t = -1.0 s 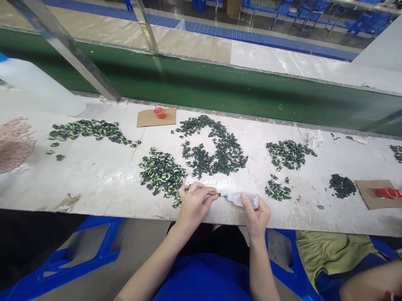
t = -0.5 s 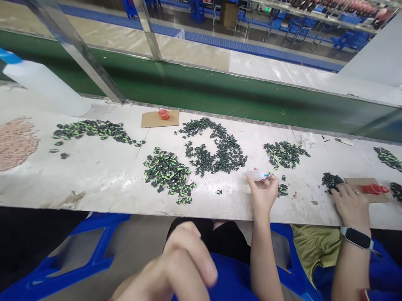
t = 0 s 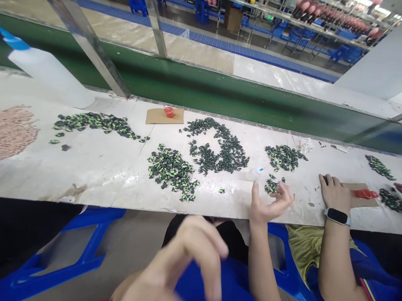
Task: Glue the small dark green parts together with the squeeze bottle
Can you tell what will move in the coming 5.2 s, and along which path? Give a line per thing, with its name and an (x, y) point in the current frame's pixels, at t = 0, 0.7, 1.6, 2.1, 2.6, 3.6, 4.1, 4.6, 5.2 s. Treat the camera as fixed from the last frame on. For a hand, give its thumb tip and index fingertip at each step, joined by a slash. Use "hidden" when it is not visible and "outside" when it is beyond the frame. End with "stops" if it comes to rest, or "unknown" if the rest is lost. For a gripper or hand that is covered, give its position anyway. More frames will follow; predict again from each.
small squeeze bottle with blue tip: (254, 173) (254, 173) (254, 173) (254, 173) (254, 173) (258, 176) (259, 196) (244, 194) (244, 194)
dark part with lime stripe: (222, 191) (223, 192) (229, 189) (235, 193) (241, 200) hidden hidden hidden hidden
tiny dark green piece: hidden hidden (231, 189) (237, 193) (242, 200) hidden hidden hidden hidden
left hand: (218, 244)/(224, 261) (219, 191)/(223, 192) (227, 190)/(228, 189) (233, 196)/(236, 194) (238, 199)/(245, 201) (219, 190)/(224, 192) (221, 195)/(222, 188) (220, 192)/(223, 184) (219, 192)/(222, 183)
right hand: (251, 182)/(270, 179) (232, 178)/(228, 176) (232, 190)/(230, 190) (237, 196)/(238, 191) (243, 201)/(243, 199) (252, 179)/(258, 176) (257, 193)/(253, 196) (241, 191)/(239, 194) (241, 190)/(238, 194)

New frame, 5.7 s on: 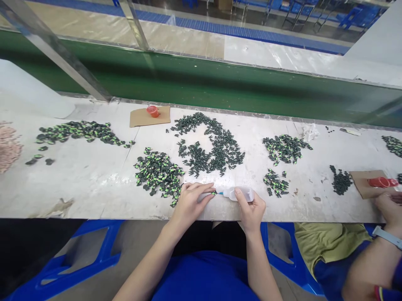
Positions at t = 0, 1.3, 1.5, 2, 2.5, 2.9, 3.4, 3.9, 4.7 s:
small squeeze bottle with blue tip: (239, 194) (255, 180) stops
dark part with lime stripe: (214, 192) (214, 193) (214, 193) (221, 192) (216, 192) (218, 196) (220, 205) (227, 206) (228, 210)
tiny dark green piece: hidden hidden hidden (223, 193) (221, 194) (221, 196) (223, 205) (230, 207) (231, 210)
left hand: (212, 194)/(215, 185) (197, 174)/(200, 177) (204, 180)/(208, 183) (219, 194)/(224, 195) (210, 193)/(214, 192) (212, 195)/(219, 197) (215, 202)/(223, 206) (220, 202)/(228, 206) (221, 204)/(229, 209)
right hand: (236, 190)/(234, 194) (246, 181)/(267, 179) (247, 194)/(267, 192) (223, 197)/(222, 196) (224, 195)/(221, 195) (223, 198)/(220, 197) (226, 208)/(224, 211) (230, 210)/(233, 198) (227, 210)/(236, 200)

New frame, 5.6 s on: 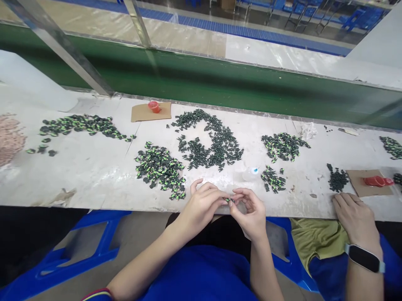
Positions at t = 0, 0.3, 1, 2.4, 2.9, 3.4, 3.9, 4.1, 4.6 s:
small squeeze bottle with blue tip: (251, 174) (251, 174) (243, 184) (236, 185) (236, 185) (236, 185) (257, 180) (253, 171) (250, 174)
left hand: (222, 196)/(229, 198) (191, 179)/(194, 179) (203, 182)/(212, 184) (209, 184)/(210, 184) (209, 184)/(210, 184) (209, 183)/(211, 184) (208, 183)/(210, 182) (191, 170)/(194, 170) (188, 171)/(191, 174)
right hand: (231, 202)/(234, 192) (273, 189)/(275, 187) (235, 189)/(240, 181) (234, 183)/(233, 187) (235, 182)/(233, 187) (235, 182)/(233, 187) (254, 181)/(258, 180) (246, 176)/(262, 176) (243, 189)/(269, 185)

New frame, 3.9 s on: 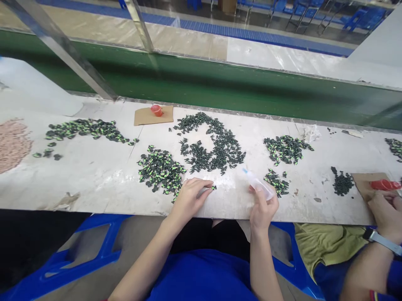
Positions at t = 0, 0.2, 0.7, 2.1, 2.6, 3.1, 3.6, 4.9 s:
small squeeze bottle with blue tip: (259, 185) (256, 176) (253, 179) (253, 179) (253, 179) (253, 179) (253, 179) (255, 186)
dark part with lime stripe: (214, 187) (213, 187) (213, 187) (218, 191) (223, 199) (226, 201) (229, 199) hidden
tiny dark green piece: hidden hidden hidden (221, 190) (225, 198) (228, 200) (231, 199) hidden
left hand: (210, 187)/(212, 186) (193, 173)/(196, 174) (190, 174)/(193, 178) (213, 189)/(220, 191) (216, 193)/(224, 198) (220, 197)/(226, 200) (222, 195)/(231, 198) (204, 179)/(210, 178)
right hand: (256, 185)/(260, 184) (248, 180)/(265, 180) (246, 194)/(272, 190) (222, 194)/(220, 193) (225, 201)/(230, 190) (228, 201)/(234, 192) (231, 202)/(234, 191) (248, 191)/(256, 187)

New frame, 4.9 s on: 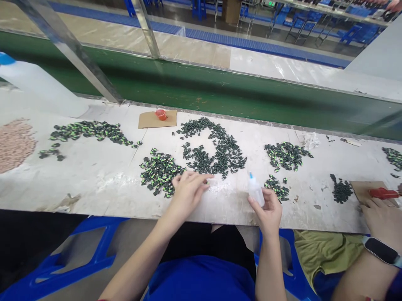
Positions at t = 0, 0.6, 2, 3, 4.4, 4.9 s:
small squeeze bottle with blue tip: (256, 191) (246, 196) (241, 194) (258, 186) (252, 183) (252, 183)
tiny dark green piece: hidden hidden hidden hidden (235, 193) (226, 197)
left hand: (205, 184)/(211, 182) (213, 196)/(216, 195) (213, 195)/(216, 195) (207, 189)/(210, 187) (215, 194)/(219, 195) (219, 198)/(225, 198)
right hand: (248, 197)/(256, 192) (247, 191)/(247, 198) (241, 189)/(242, 196) (250, 189)/(266, 191) (237, 198)/(232, 193) (228, 201)/(224, 199)

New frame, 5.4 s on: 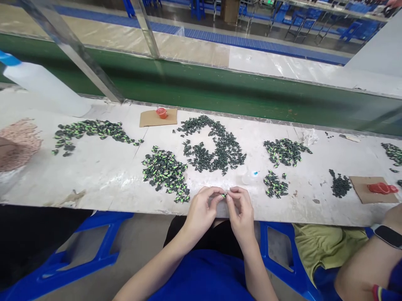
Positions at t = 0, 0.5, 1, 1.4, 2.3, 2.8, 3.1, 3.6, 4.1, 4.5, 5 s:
small squeeze bottle with blue tip: (251, 176) (251, 176) (251, 176) (251, 176) (250, 178) (254, 187) (242, 192) stops
dark part with lime stripe: (224, 196) (227, 199) (232, 201) (232, 202) hidden hidden hidden hidden hidden hidden hidden
tiny dark green piece: (225, 195) (229, 198) (233, 201) (234, 201) hidden hidden hidden hidden hidden hidden hidden
left hand: (218, 196)/(225, 194) (221, 199)/(229, 201) (223, 199)/(232, 201) (224, 200)/(233, 201) (197, 175)/(198, 177) (213, 190)/(217, 186) (215, 190)/(217, 186) (215, 189)/(216, 188) stops
right hand: (228, 198)/(225, 197) (231, 202)/(229, 201) (233, 205)/(237, 192) (232, 205)/(236, 191) (244, 182)/(253, 179) (255, 186)/(251, 187) (243, 188)/(242, 197) stops

